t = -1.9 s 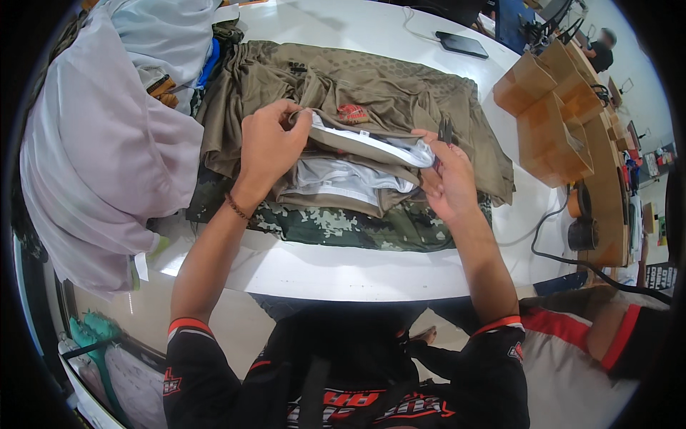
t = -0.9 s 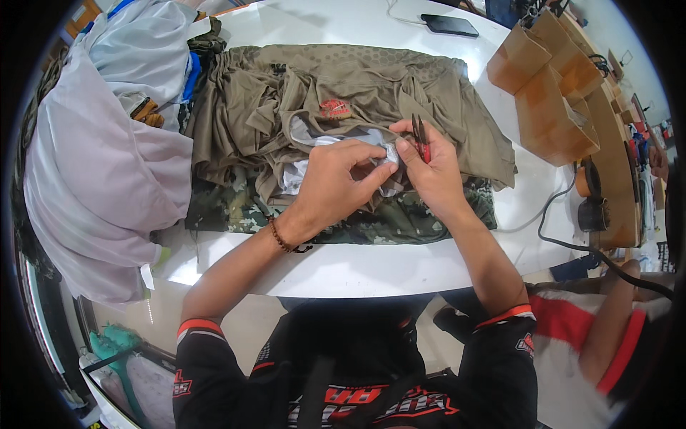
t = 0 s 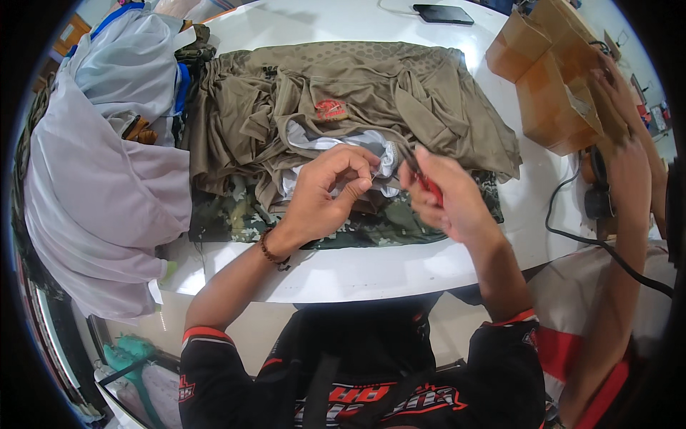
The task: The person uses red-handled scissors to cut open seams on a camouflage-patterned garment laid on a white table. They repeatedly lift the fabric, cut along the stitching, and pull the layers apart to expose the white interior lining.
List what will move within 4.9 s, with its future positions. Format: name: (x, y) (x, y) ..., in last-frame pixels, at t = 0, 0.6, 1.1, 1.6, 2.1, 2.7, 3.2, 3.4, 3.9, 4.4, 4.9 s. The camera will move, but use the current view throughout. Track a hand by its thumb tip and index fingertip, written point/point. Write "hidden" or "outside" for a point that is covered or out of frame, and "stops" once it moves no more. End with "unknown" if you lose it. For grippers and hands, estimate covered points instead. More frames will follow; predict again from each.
red-handled thread scissors: (423, 180) (406, 195) (437, 130) (434, 142) (421, 70) (435, 89) (446, 106) (438, 107) (433, 139) (446, 125) (445, 107)
left hand: (368, 182)/(367, 179) (377, 194)/(375, 191) (327, 239)/(332, 217) (285, 184)/(297, 177) (317, 90)/(319, 81) (326, 137)/(319, 118) (315, 154)/(307, 135) (302, 132)/(298, 122) (258, 104)/(272, 102) (277, 117)/(289, 115) (272, 114)/(287, 113)
right hand: (425, 146)/(408, 182) (410, 168)/(404, 203) (402, 131)/(413, 139) (406, 146)/(419, 152) (409, 75)/(414, 65) (372, 93)/(400, 85) (430, 108)/(428, 100) (430, 109)/(423, 104) (410, 138)/(423, 133) (433, 99)/(428, 104) (434, 97)/(427, 110)

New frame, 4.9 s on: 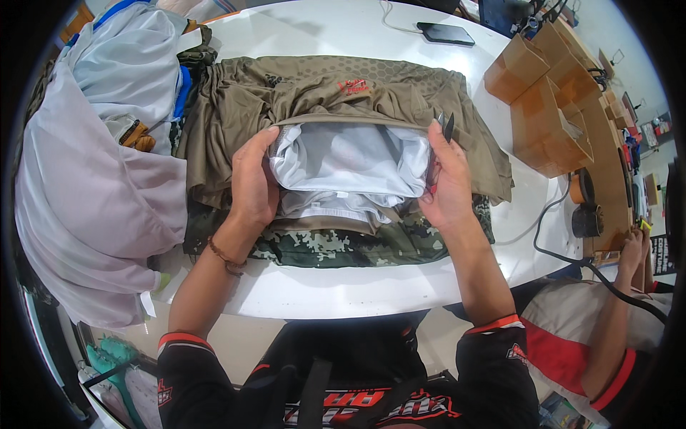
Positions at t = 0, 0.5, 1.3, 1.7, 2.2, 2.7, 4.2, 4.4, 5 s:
red-handled thread scissors: (445, 133) (444, 139) (421, 174) (427, 146) (434, 109) (462, 158) (449, 140) (456, 127) (423, 176)
tan and green camouflage shirt: (343, 150) (340, 150) (339, 149) (356, 149) (365, 153) (349, 160) (335, 155) (338, 158) (343, 162)
left hand: (272, 129)/(287, 129) (267, 126)/(288, 126) (311, 165)/(310, 157) (304, 74)/(300, 64) (293, 117)/(297, 101) (304, 174)/(308, 156) (254, 108)/(273, 102) (263, 106)/(281, 96) (280, 187)/(303, 152)
right hand: (435, 123)/(427, 135) (434, 123)/(428, 136) (399, 190)/(403, 183) (402, 78)/(420, 98) (409, 115)/(415, 110) (433, 145)/(436, 145) (436, 129)/(422, 118) (442, 123)/(429, 111) (394, 197)/(394, 162)

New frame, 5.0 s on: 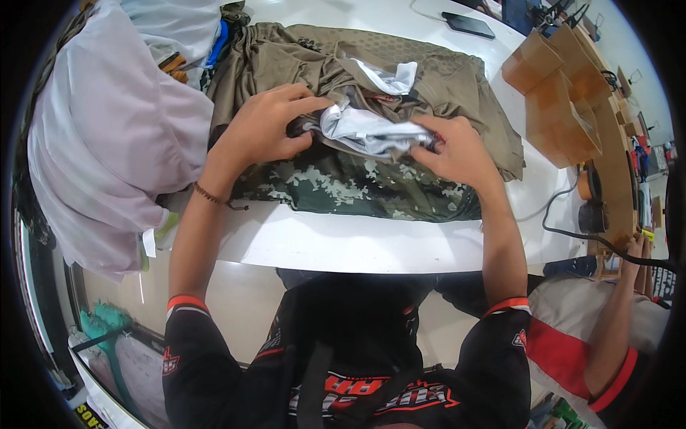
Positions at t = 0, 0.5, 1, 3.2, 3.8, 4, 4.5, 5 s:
red-handled thread scissors: (438, 139) (459, 83) (469, 49) hidden hidden (504, 101) (450, 151) (461, 135)
tan and green camouflage shirt: (362, 123) (366, 120) (359, 122) (374, 135) (381, 157) (370, 159) (360, 159) (354, 161)
left hand: (301, 139)/(327, 106) (347, 87)/(344, 51) (295, 34)/(300, 16) (202, 195)/(205, 191) (257, 247)/(268, 205) (386, 154)/(391, 132) (418, 157)/(410, 113) (412, 148)/(411, 125)
right hand: (410, 157)/(412, 125) (438, 78)/(433, 82) (458, 52)/(468, 61) (521, 217)/(515, 197) (494, 221)/(501, 195) (485, 107)/(494, 110) (432, 159)/(436, 143) (445, 122)/(450, 114)

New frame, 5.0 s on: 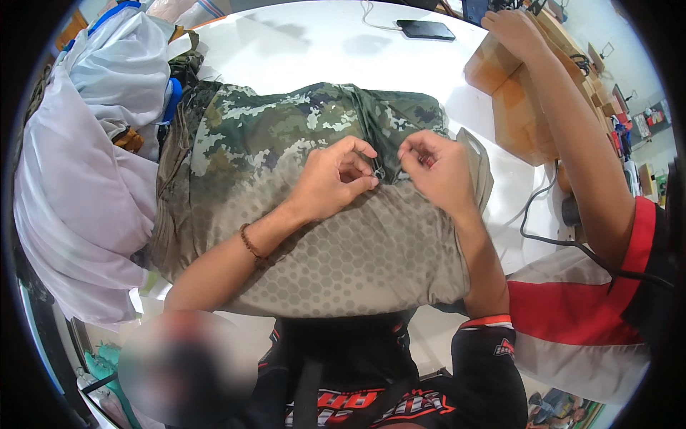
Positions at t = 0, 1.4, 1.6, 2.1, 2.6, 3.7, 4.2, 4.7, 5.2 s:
red-handled thread scissors: (426, 160) (416, 154) (415, 155) (426, 150) (427, 140) (413, 154) (410, 156) (412, 170) (401, 179)
left hand: (375, 182)/(371, 158) (369, 166)/(372, 155) (369, 165)/(372, 156) (362, 168)/(366, 159) (373, 173)/(364, 157) (377, 172)/(374, 170) (371, 169)/(369, 166) (370, 172)/(371, 169) (373, 178)/(372, 175)
right hand: (407, 149)/(411, 140) (389, 160)/(390, 155) (389, 162)/(392, 152) (400, 144)/(400, 143) (404, 138)/(406, 135) (393, 150)/(396, 147) (393, 158)/(397, 136) (402, 144)/(394, 163) (390, 153)/(392, 188)

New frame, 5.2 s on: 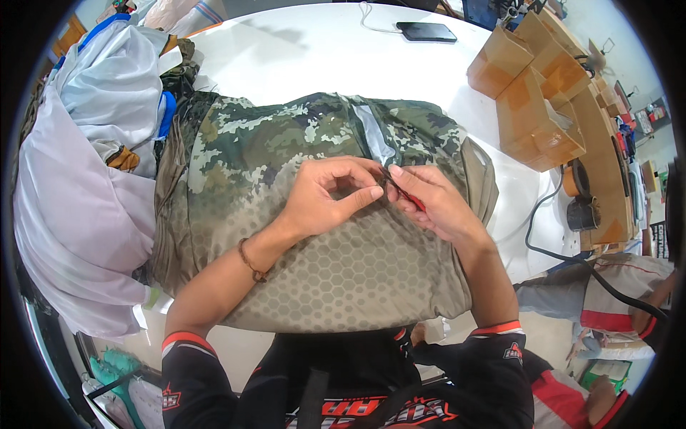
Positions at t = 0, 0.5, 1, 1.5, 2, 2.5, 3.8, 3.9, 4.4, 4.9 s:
red-handled thread scissors: (405, 193) (435, 152) (422, 168) (418, 164) (427, 169) (414, 192) (434, 153) (434, 147) (437, 149) (419, 164)
tan and green camouflage shirt: (322, 212) (324, 213) (330, 217) (323, 221) (330, 213) (326, 212) (333, 221) (333, 219) (328, 214) (322, 213)
left hand: (376, 192)/(375, 189) (378, 208)/(377, 205) (222, 361)/(225, 356) (378, 175)/(366, 165) (382, 181)/(381, 183) (381, 179)/(385, 182) (378, 197)/(384, 170) (392, 175)/(393, 152) (391, 185)/(390, 175) (384, 169)/(386, 171)
right hand: (394, 165)/(396, 202) (410, 149)/(418, 172) (392, 166)/(408, 172) (395, 170)/(407, 151) (411, 162)/(414, 153) (409, 166)/(410, 204) (408, 150)/(408, 156) (411, 147)/(410, 155) (415, 149)/(416, 156) (397, 168)/(398, 170)

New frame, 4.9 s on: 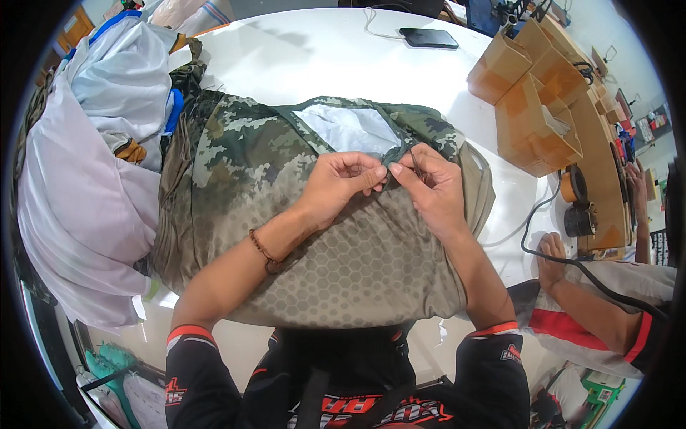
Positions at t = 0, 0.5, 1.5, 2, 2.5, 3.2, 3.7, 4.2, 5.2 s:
red-handled thread scissors: (416, 166) (422, 180) (426, 162) (404, 196) (439, 183) (403, 188) (404, 181) (397, 189) (403, 186)
left hand: (382, 170)/(384, 172) (380, 177)/(381, 177) (375, 178)/(380, 180) (375, 179)/(375, 182) (368, 195)/(367, 195) (158, 325)/(148, 306) (368, 178)/(359, 182) (354, 167)/(354, 163) (358, 203)/(358, 179)
right hand: (395, 169)/(396, 171) (396, 169)/(403, 166) (415, 158)/(412, 172) (401, 163)/(396, 201) (433, 147)/(426, 180) (384, 190)/(387, 187) (387, 182)/(385, 179) (379, 195)/(384, 179) (394, 188)/(393, 174)

